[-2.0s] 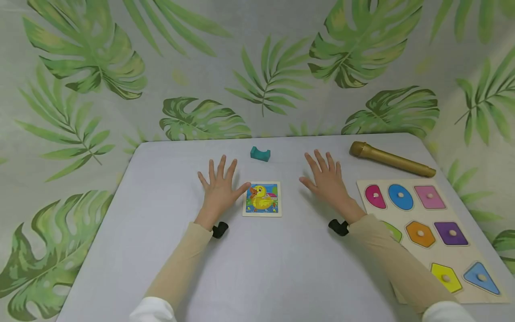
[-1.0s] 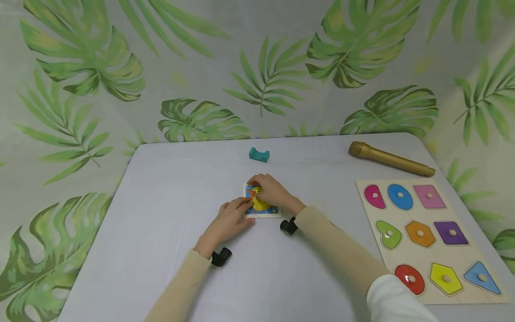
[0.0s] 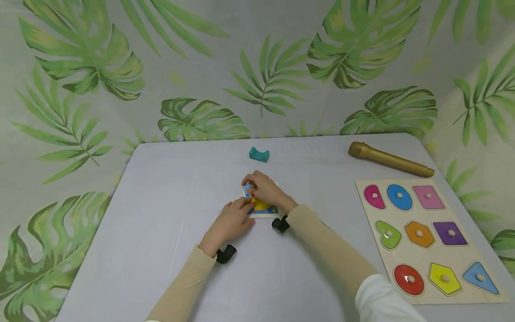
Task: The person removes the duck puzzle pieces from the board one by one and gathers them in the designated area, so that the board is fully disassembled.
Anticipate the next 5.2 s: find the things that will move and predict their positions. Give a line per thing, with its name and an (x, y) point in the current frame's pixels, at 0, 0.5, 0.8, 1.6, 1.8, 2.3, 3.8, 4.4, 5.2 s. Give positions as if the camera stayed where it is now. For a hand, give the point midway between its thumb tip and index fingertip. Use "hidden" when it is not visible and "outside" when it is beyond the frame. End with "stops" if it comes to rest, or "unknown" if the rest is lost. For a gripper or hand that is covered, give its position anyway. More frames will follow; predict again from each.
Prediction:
blue puzzle piece with orange beak: (249, 191) (263, 185) (287, 182) (292, 185) (292, 185) hidden hidden (292, 186) (292, 186)
duck head puzzle piece: (260, 190) (260, 190) (260, 190) (260, 190) (260, 190) (260, 190) (262, 188) (303, 181) hidden
left hand: (258, 211) (259, 210) (258, 210) (263, 210) (264, 210) (265, 210) (264, 210) (264, 210) (270, 209)
right hand: (250, 188) (265, 181) (289, 178) (295, 183) (295, 183) (271, 183) (267, 182) (306, 178) (294, 182)

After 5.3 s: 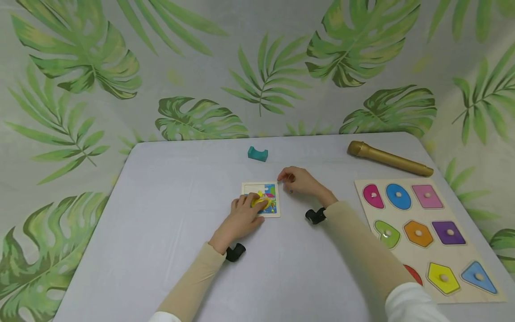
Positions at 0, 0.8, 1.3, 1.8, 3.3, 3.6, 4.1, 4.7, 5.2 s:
blue and green corner puzzle piece: (270, 189) (272, 189) (270, 186) (286, 184) hidden (319, 186) stops
pink duck tail puzzle piece: (271, 198) (271, 198) (271, 198) (271, 198) (271, 198) (271, 198) (271, 197) (278, 196) (316, 197)
right hand: (285, 183) (274, 191) (272, 185) (288, 179) (304, 182) (282, 190) (273, 194) (283, 189) (319, 189)

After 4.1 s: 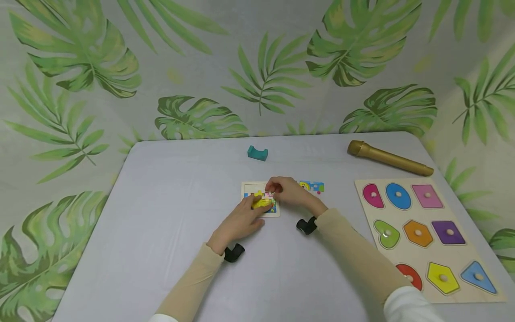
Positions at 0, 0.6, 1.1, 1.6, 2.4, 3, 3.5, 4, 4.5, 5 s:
pink duck tail puzzle piece: (270, 197) (278, 196) (316, 196) (318, 198) stops
yellow duck body puzzle piece: (260, 198) (260, 198) (260, 198) (260, 198) (260, 198) (260, 198) (259, 197) (281, 191) (305, 197) (305, 200)
right hand: (273, 193) (283, 188) (318, 188) (321, 193) (288, 193) (267, 194) (263, 192) (284, 184) (309, 191) (309, 193)

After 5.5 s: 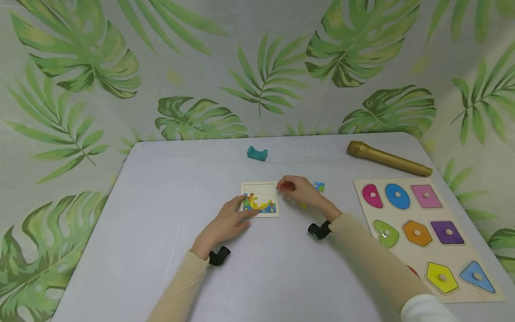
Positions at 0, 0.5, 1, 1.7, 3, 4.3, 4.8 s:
blue and yellow duck chest puzzle piece: (249, 199) (250, 198) (250, 197) (270, 190) (291, 197) hidden hidden
blue water corner puzzle piece: (270, 208) (270, 208) (270, 208) (270, 208) (270, 208) (270, 207) (291, 204)
right hand: (284, 191) (260, 195) (257, 194) (275, 184) (292, 193) (273, 203) (295, 198)

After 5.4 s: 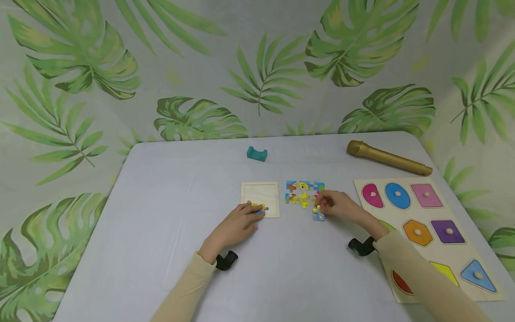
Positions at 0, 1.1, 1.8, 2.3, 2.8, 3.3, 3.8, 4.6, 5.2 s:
duck belly and water puzzle piece: (261, 207) (261, 207) (259, 208) (262, 207) (294, 211) (304, 213) stops
left hand: (264, 218) (257, 220) (257, 221) (257, 221) (257, 221) (257, 220) (256, 221) (249, 222) unknown
right hand: (321, 207) (274, 205) (266, 204) (267, 202) (298, 205) (308, 208) (299, 205) (257, 205) (253, 203)

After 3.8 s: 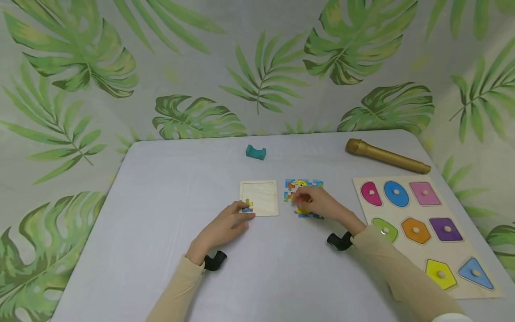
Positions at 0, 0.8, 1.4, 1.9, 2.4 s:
blue corner puzzle piece with plants: (248, 207) (247, 207) (247, 206) (259, 203) (288, 205)
right hand: (298, 203) (256, 203) (252, 201) (264, 197) (291, 198)

